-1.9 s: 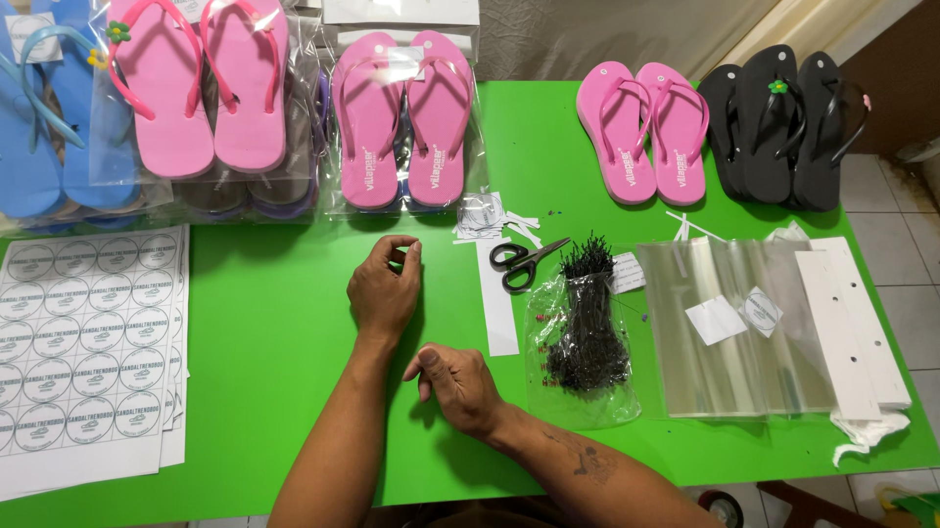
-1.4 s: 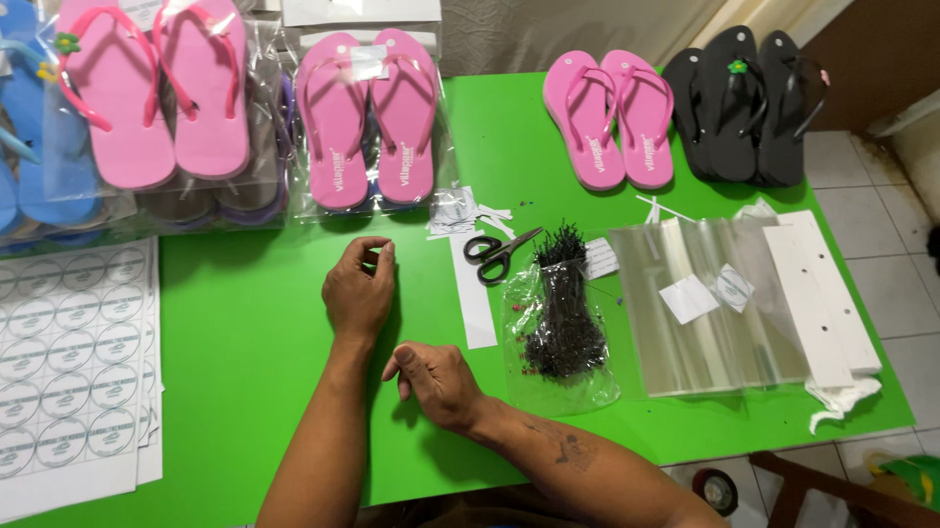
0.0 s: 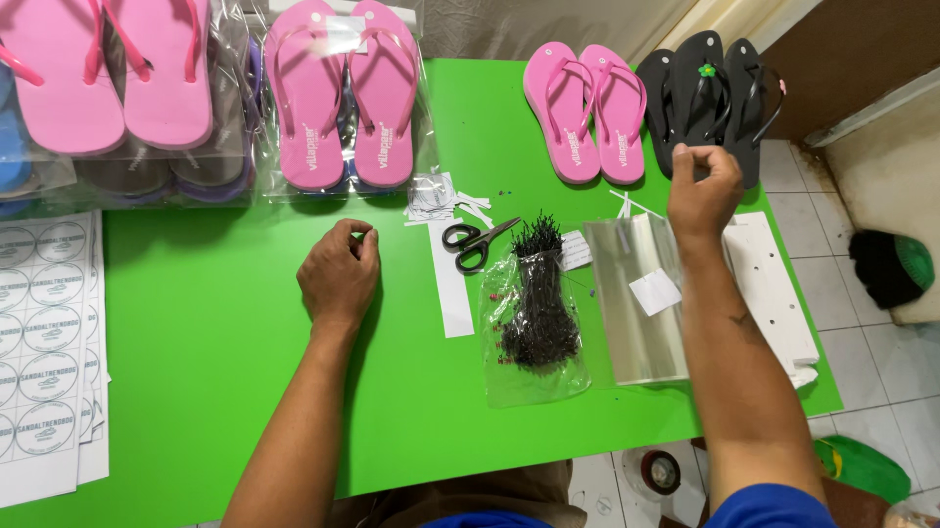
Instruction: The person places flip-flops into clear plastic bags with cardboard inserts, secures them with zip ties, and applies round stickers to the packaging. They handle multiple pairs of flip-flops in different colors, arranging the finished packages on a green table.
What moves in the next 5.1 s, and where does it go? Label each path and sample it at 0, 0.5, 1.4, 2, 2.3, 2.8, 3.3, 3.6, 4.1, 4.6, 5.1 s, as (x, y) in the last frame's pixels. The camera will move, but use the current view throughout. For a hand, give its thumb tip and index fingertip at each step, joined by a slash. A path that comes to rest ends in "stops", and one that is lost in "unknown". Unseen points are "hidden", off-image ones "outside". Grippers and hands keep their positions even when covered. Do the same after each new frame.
black flip-flop with green flower: (699, 103) (703, 99) (544, 141) (315, 360) (317, 354) (280, 371) (280, 371) (280, 371) (280, 371) (280, 371) (310, 356)
black flip-flop with pink flower: (746, 109) (752, 91) (577, 88) (364, 275) (368, 276) (366, 266) (368, 268) (386, 247) (370, 265) (370, 273) (377, 269)
left hand: (372, 235)/(366, 234) (374, 234)/(366, 236) (369, 217)/(363, 223) (301, 246)/(294, 221) (299, 244)/(296, 223) (291, 229)/(286, 206) (337, 243)/(337, 221) (173, 214)/(185, 199) (333, 239)/(341, 229) (331, 247)/(346, 237) (274, 221)/(256, 249)
right hand: (679, 146)/(684, 155) (698, 127)/(719, 108) (574, 190)/(587, 135) (400, 314)/(397, 289) (390, 337)/(424, 259) (400, 319)/(434, 253) (395, 327)/(433, 262) (407, 312)/(456, 252) (396, 330)/(435, 267) (399, 330)/(430, 271) (387, 326)/(428, 258)

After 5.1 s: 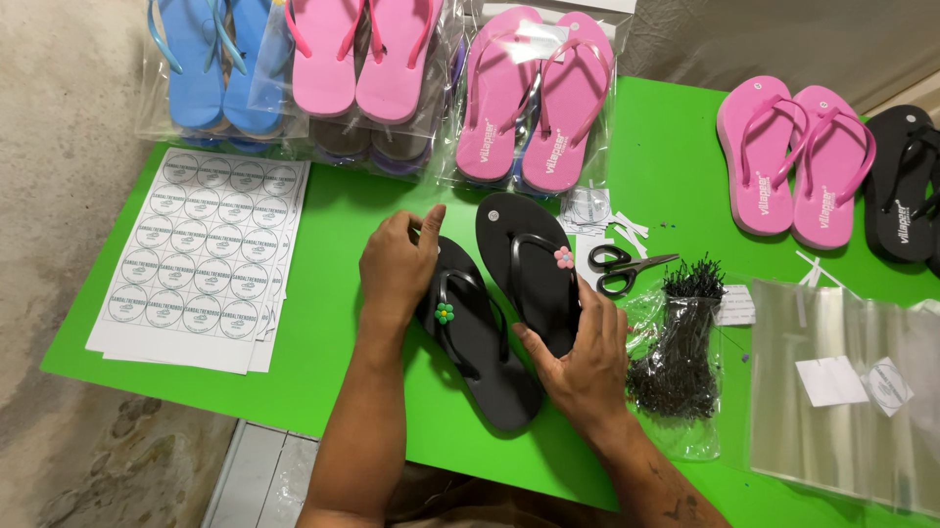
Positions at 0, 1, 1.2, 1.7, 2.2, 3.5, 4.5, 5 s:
black flip-flop with green flower: (472, 337) (494, 366) (520, 375) (514, 383) (486, 336) (468, 334) (454, 322) (455, 315)
black flip-flop with pink flower: (532, 273) (542, 285) (542, 285) (542, 285) (542, 285) (523, 283) (520, 305) (520, 305)
left hand: (446, 208)/(421, 228) (464, 218)/(472, 256) (501, 239)/(489, 275) (514, 243)/(493, 280) (475, 257)/(477, 252) (466, 231)/(466, 219) (424, 243)/(408, 254) (434, 268)/(405, 230)
right hand: (520, 328)/(577, 274) (513, 398)/(529, 300) (518, 367)/(521, 304) (525, 360)/(515, 335) (545, 335)/(534, 310) (493, 349)/(520, 293) (536, 313)/(563, 279) (528, 317)/(557, 287)

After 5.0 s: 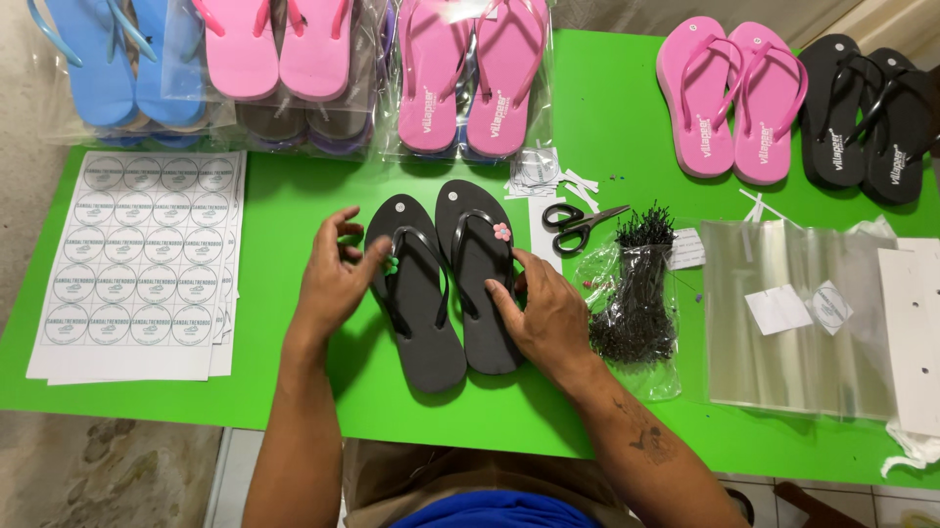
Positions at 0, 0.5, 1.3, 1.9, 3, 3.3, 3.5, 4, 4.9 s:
left hand: (389, 247)/(356, 213) (434, 314)/(384, 245) (439, 339)/(375, 288) (667, 381)/(665, 326) (676, 388)/(674, 318) (677, 389)/(675, 319) (680, 389)/(677, 319) (690, 366)/(682, 298) (676, 360)/(673, 302)
right hand: (490, 287)/(515, 253) (483, 290)/(517, 248) (579, 243)/(596, 214) (673, 218)/(662, 201) (661, 211)/(660, 209) (691, 199)/(686, 199) (717, 195)/(713, 195) (677, 203)/(674, 203) (673, 202)/(669, 200)

